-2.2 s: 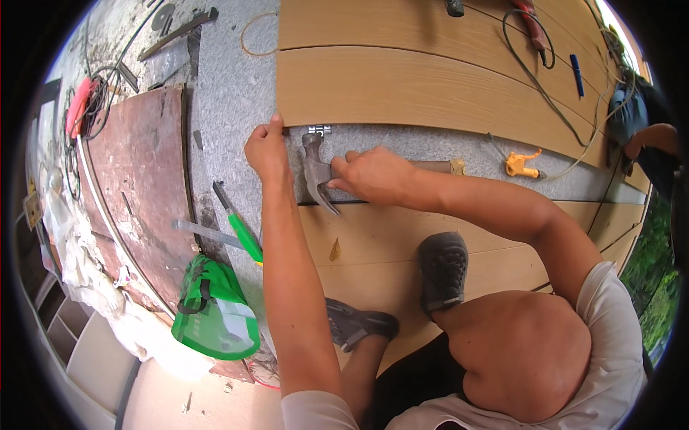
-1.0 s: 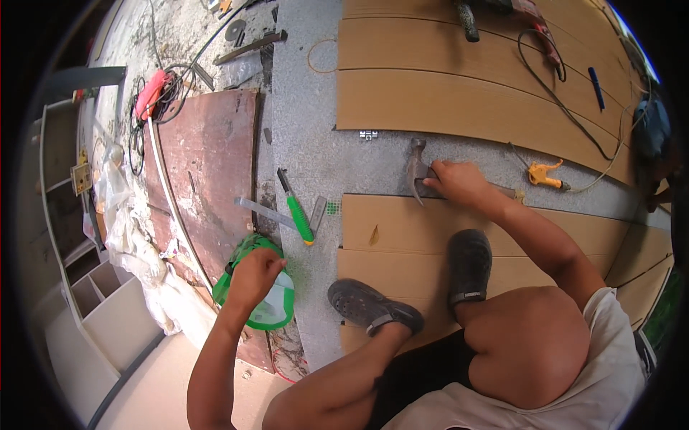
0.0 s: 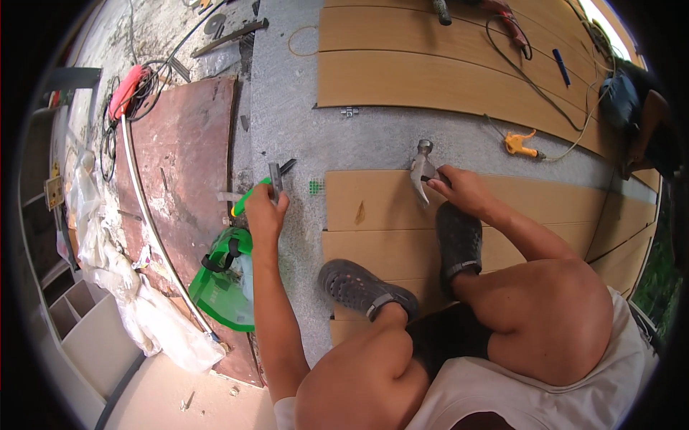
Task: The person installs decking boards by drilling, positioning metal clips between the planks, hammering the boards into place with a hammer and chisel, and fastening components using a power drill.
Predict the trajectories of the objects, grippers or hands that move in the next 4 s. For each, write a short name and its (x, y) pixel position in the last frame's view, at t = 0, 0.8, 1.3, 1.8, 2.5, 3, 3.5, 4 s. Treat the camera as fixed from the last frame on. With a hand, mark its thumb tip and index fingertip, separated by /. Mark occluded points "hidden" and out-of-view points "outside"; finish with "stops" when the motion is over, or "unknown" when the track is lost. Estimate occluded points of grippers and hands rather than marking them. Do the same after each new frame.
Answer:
claw hammer with wooden handle: (444, 177) (427, 190) (424, 192) (422, 191) (405, 159) (391, 142) (390, 136) (410, 153)
steel try square: (271, 191) (306, 167) (303, 162) (302, 160) (302, 158) (297, 156) (296, 159) (286, 163)
green utility knife: (254, 191) (267, 127) stops
left hand: (283, 195)/(272, 193) (360, 148)/(340, 141) (354, 166)/(338, 148) (349, 166)/(335, 136) (350, 169)/(339, 128) (348, 167)/(340, 126) (347, 175)/(340, 136) (336, 175)/(329, 141)
right hand: (431, 182)/(442, 179) (415, 195)/(426, 189) (415, 198)/(424, 192) (415, 198)/(423, 189) (394, 166)/(406, 159) (377, 155)/(390, 144) (375, 151)/(388, 139) (394, 161)/(409, 153)

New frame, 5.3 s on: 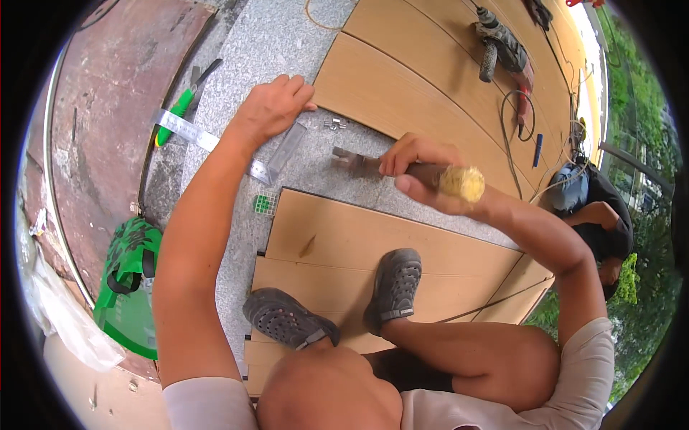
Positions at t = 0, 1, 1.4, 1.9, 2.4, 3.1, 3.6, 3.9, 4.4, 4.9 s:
claw hammer with wooden handle: (390, 169) (397, 141) (399, 139) (391, 141) (392, 143) (398, 141) stops
right hand: (398, 186)/(399, 176) (437, 80)/(441, 91) (440, 78)/(443, 94) (450, 65)/(451, 88) (456, 70)/(454, 95) (444, 66)/(437, 86) (443, 67)/(432, 83) (442, 64)/(434, 84) (444, 65)/(434, 84) (446, 58)/(440, 76)

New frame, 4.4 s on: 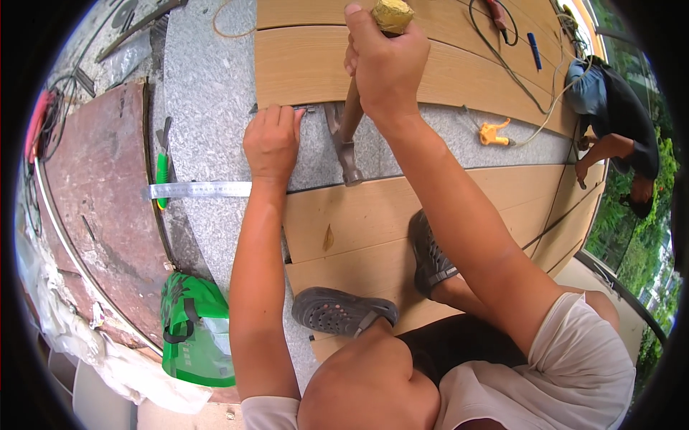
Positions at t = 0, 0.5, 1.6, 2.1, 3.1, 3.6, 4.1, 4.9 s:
claw hammer with wooden handle: (353, 111) (361, 107) (424, 180) (410, 150) (353, 141) (347, 144) (347, 142) (359, 141)
left hand: (301, 112)/(289, 120) (274, 103)/(254, 104) (275, 108)/(251, 113) (273, 108)/(255, 111) stops
right hand: (354, 6)/(356, 30) outside/(364, 18) (487, 216)/(458, 207) (415, 165)/(423, 150) (362, 151)/(366, 133) (353, 157)/(358, 139) (354, 153)/(356, 136) (367, 153)/(368, 135)

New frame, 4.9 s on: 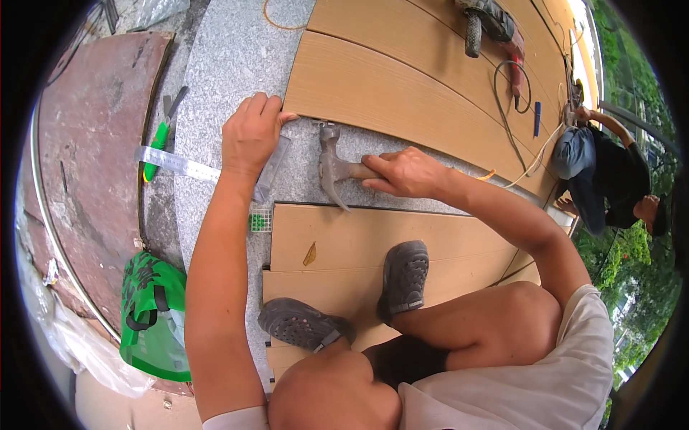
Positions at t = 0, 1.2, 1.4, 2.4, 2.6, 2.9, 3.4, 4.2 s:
claw hammer with wooden handle: (363, 171) (405, 195) (388, 195) (359, 192) (357, 189) (377, 194) (353, 173) (447, 226)
left hand: (293, 116)/(275, 112) (292, 115)/(274, 112) (292, 114)/(274, 111) (290, 114)/(274, 110) (288, 114)/(273, 111) (290, 113)/(276, 110) (289, 115)/(276, 111) (269, 113)/(261, 104)
right hand: (368, 185)/(372, 168) (402, 221)/(396, 205) (379, 187)/(377, 198) (358, 171)/(348, 187) (356, 169)/(347, 184) (364, 199)/(369, 195) (347, 182)/(347, 164) (442, 238)/(445, 228)

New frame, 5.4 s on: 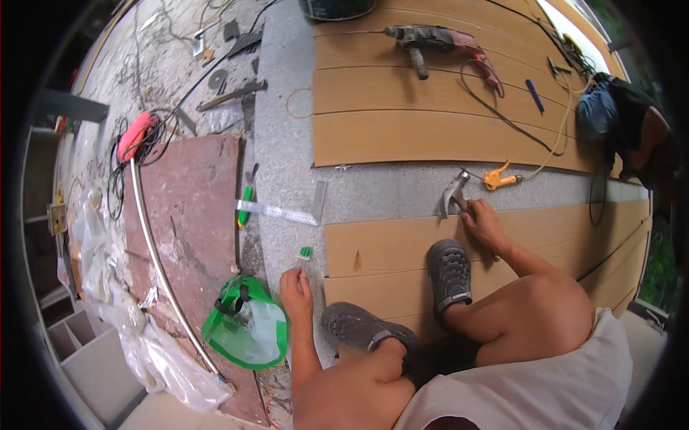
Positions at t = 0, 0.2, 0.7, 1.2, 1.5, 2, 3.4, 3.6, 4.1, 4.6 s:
claw hammer with wooden handle: (465, 209) (445, 210) (457, 213) stops
left hand: (303, 277)/(301, 272) (286, 305)/(290, 312) (298, 286)/(290, 286) (293, 315)/(289, 315) (293, 339)/(292, 340) (327, 365)/(330, 365) (237, 323)/(237, 328) (240, 317)/(239, 320) (227, 281)/(225, 284) (211, 309)/(207, 311)
right hand: (466, 215)/(469, 205) (449, 218)/(451, 207) (447, 319)/(442, 313) (477, 330)/(469, 325) (485, 326)/(476, 321) (482, 302)/(471, 298) (479, 245)/(478, 246) (480, 289)/(482, 288) (446, 254)/(447, 254) (473, 220)/(470, 218)

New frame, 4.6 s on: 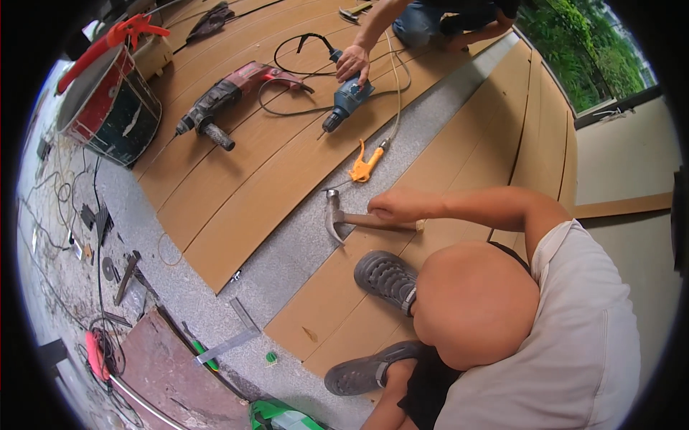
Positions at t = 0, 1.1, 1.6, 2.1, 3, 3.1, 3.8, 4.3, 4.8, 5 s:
blue power drill: (348, 100) (337, 118) (339, 280) (347, 295) (293, 264) (289, 264) (259, 257) (250, 279) (237, 264) (232, 267)
small screw: hidden (289, 366) (268, 339) (274, 345) (247, 295) (248, 292) (242, 272) (241, 274) (220, 304) (215, 303)
left hand: outside (298, 359)/(293, 357) (266, 335)/(273, 329) (271, 340)/(283, 336) (248, 290)/(258, 282) (247, 285)/(257, 278) (243, 267)/(246, 258) (243, 271)/(244, 262) (225, 267)/(208, 264) (219, 278)/(205, 270)
right hand: (377, 214)/(373, 213) (354, 129)/(334, 102) (373, 291)/(341, 250) (379, 304)/(347, 264) (300, 253)/(311, 254) (316, 261)/(306, 251) (289, 251)/(241, 243) (265, 263)/(222, 270) (250, 266)/(220, 248) (248, 271)/(218, 250)

